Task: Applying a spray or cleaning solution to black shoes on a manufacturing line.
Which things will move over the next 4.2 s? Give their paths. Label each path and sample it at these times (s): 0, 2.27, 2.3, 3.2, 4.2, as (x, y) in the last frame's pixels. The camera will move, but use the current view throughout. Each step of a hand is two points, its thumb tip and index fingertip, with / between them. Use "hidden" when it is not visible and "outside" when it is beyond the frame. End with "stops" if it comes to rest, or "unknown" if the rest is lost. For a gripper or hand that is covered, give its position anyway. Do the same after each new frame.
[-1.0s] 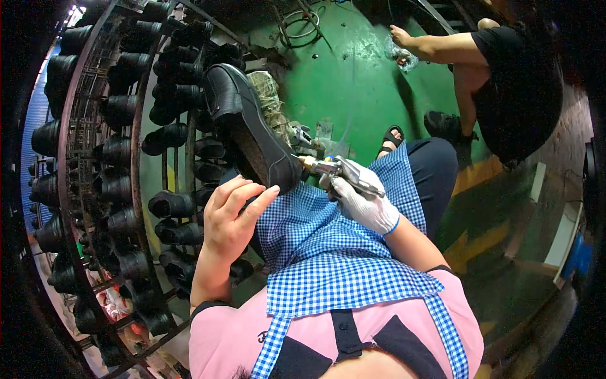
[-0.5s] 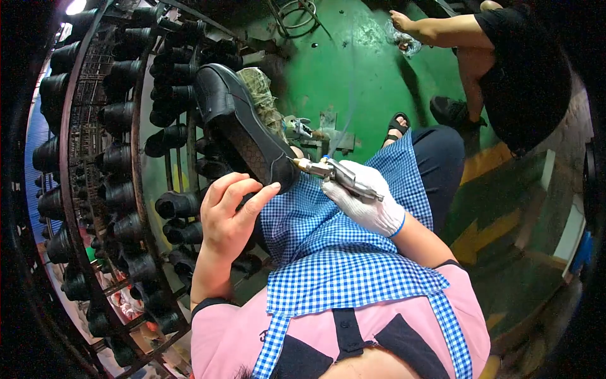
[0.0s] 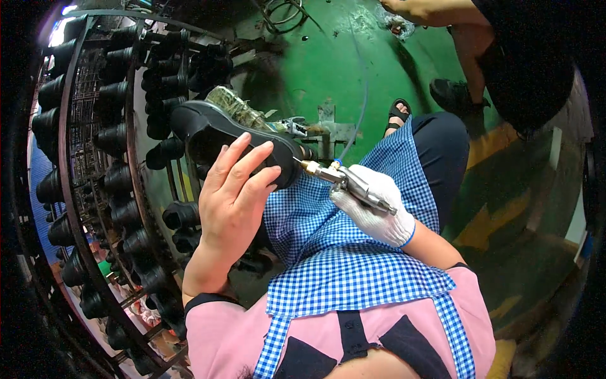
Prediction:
metal spray gun with brass nozzle: (348, 184) (359, 193) (362, 191) (373, 151) (305, 190)
black slip-on shoe: (232, 142) (245, 161) (251, 160) (263, 129) (231, 125)
tape-wrapped swivel shoe stand: (239, 110) (239, 104) (240, 103) hidden (261, 105)
left hand: (265, 184)/(273, 169) (197, 164)/(193, 111) (200, 166)/(195, 112) (226, 162)/(191, 146) (253, 196)/(238, 195)
right hand: (331, 196)/(337, 186) (339, 211)/(350, 199) (342, 209)/(353, 198) (352, 166)/(356, 155) (291, 199)/(301, 193)

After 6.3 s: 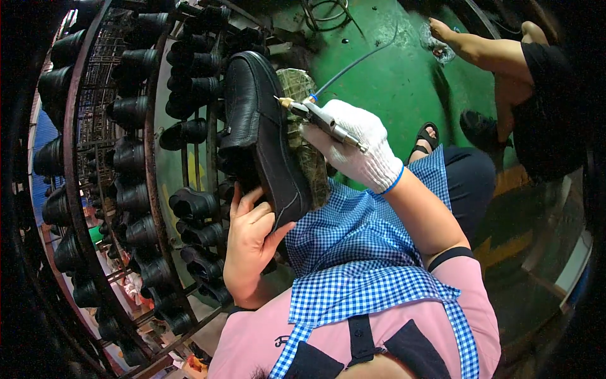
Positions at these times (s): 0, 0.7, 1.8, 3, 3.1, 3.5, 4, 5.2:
metal spray gun with brass nozzle: (324, 121) (353, 133) (364, 137) (389, 175) (392, 196) (388, 204) (395, 217) (337, 162)
black slip-on shoe: (261, 135) (259, 135) (198, 196) (193, 167) stops
black slip-on shoe: (194, 204) (194, 204) (194, 204) (286, 138) (287, 141) (285, 145) (291, 141) (265, 146)
tape-wrapped swivel shoe stand: (303, 137) (303, 137) (302, 136) (330, 154) (333, 157) (334, 142) (340, 130) (304, 112)
left hand: (292, 226)/(285, 217) (284, 224)/(275, 211) (209, 193)/(194, 196) (291, 227)/(310, 221) (296, 222)/(314, 218) (306, 216)/(321, 209) (310, 200)/(334, 184) (272, 57)/(236, 50)
right hand: (304, 135)/(315, 127) (328, 155)/(335, 128) (338, 148)/(343, 126) (370, 181)/(362, 170) (377, 203)/(368, 192) (367, 214)/(373, 209) (373, 226)/(385, 221) (317, 170)/(325, 162)

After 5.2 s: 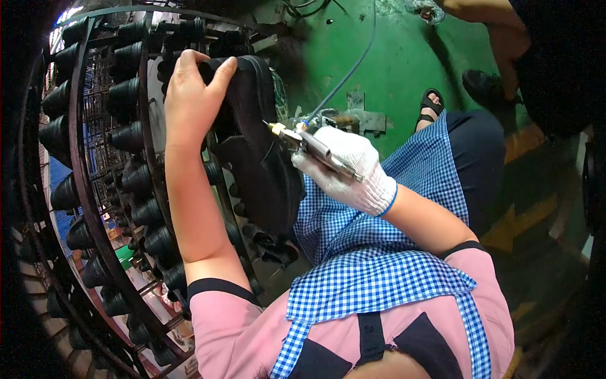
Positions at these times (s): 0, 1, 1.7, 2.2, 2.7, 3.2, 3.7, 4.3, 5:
metal spray gun with brass nozzle: (316, 149) (408, 209) (403, 128) (395, 114) (370, 121) (331, 160) (335, 220) (328, 141) (331, 137)
black slip-on shoe: (254, 144) (273, 156) (270, 122) (272, 123) (265, 120) (255, 131) (256, 130) (253, 153) (215, 219)
tape-wrapped swivel shoe stand: (279, 104) (279, 115) hidden hidden hidden hidden hidden (288, 124) (280, 123)
left hand: (233, 60)/(202, 62) (234, 167)/(205, 109) (254, 169)/(203, 148) (254, 168)/(203, 146) (255, 179)/(211, 163) (273, 213)/(256, 211) (274, 211)/(257, 209) (280, 236)/(256, 226) (229, 226)/(214, 226)
right hand: (297, 161)/(305, 151) (385, 224)/(391, 209) (383, 143)/(385, 119) (377, 124)/(372, 95) (345, 129)/(351, 116) (316, 173)/(320, 160) (324, 228)/(330, 216) (315, 154)/(316, 136) (309, 153)/(315, 118)

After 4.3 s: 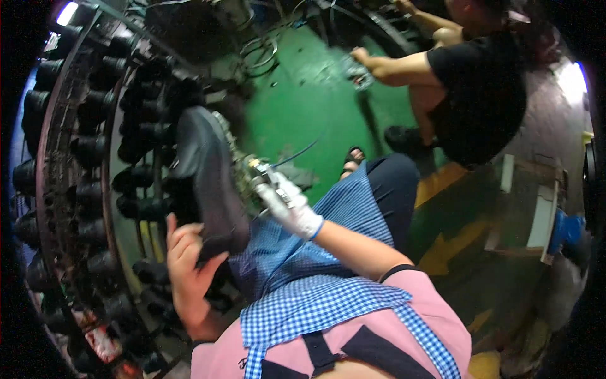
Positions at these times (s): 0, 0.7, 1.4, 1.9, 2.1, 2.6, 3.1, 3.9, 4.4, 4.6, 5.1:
metal spray gun with brass nozzle: (269, 180) (272, 177) (307, 162) (294, 165) (286, 170) (282, 183) (307, 206) (313, 221) (327, 199) (323, 176) (292, 147)
black slip-on shoe: (208, 180) (155, 254) (147, 235) (147, 235) (147, 235) (147, 235) (147, 235) (147, 235) (147, 235) hidden hidden
black slip-on shoe: (151, 273) (151, 273) (151, 273) (171, 279) (175, 207) (208, 167) (212, 170) (218, 172) (219, 167) (251, 154) (223, 171)
tape-wrapped swivel shoe stand: (237, 163) (230, 162) (255, 148) (246, 154) (239, 158) (248, 153) (237, 155) (243, 158) (244, 142) hidden hidden
left hand: (227, 258)/(205, 248) (169, 263)/(154, 262) (158, 237)/(139, 237) (182, 291)/(172, 278) (215, 270)/(195, 265) (233, 239)/(233, 224) (229, 234)/(238, 218) (234, 230)/(252, 210) (263, 189)/(263, 162) (265, 152)/(257, 128) (237, 105)/(223, 95)
right hand: (258, 190)/(259, 176) (253, 190)/(260, 161) (295, 175)/(279, 164) (273, 172)/(272, 158) (265, 181)/(265, 157) (272, 188)/(275, 177) (294, 217)/(291, 212) (292, 235)/(306, 231) (306, 208)/(312, 202) (303, 185)/(306, 179) (271, 152)/(279, 153)

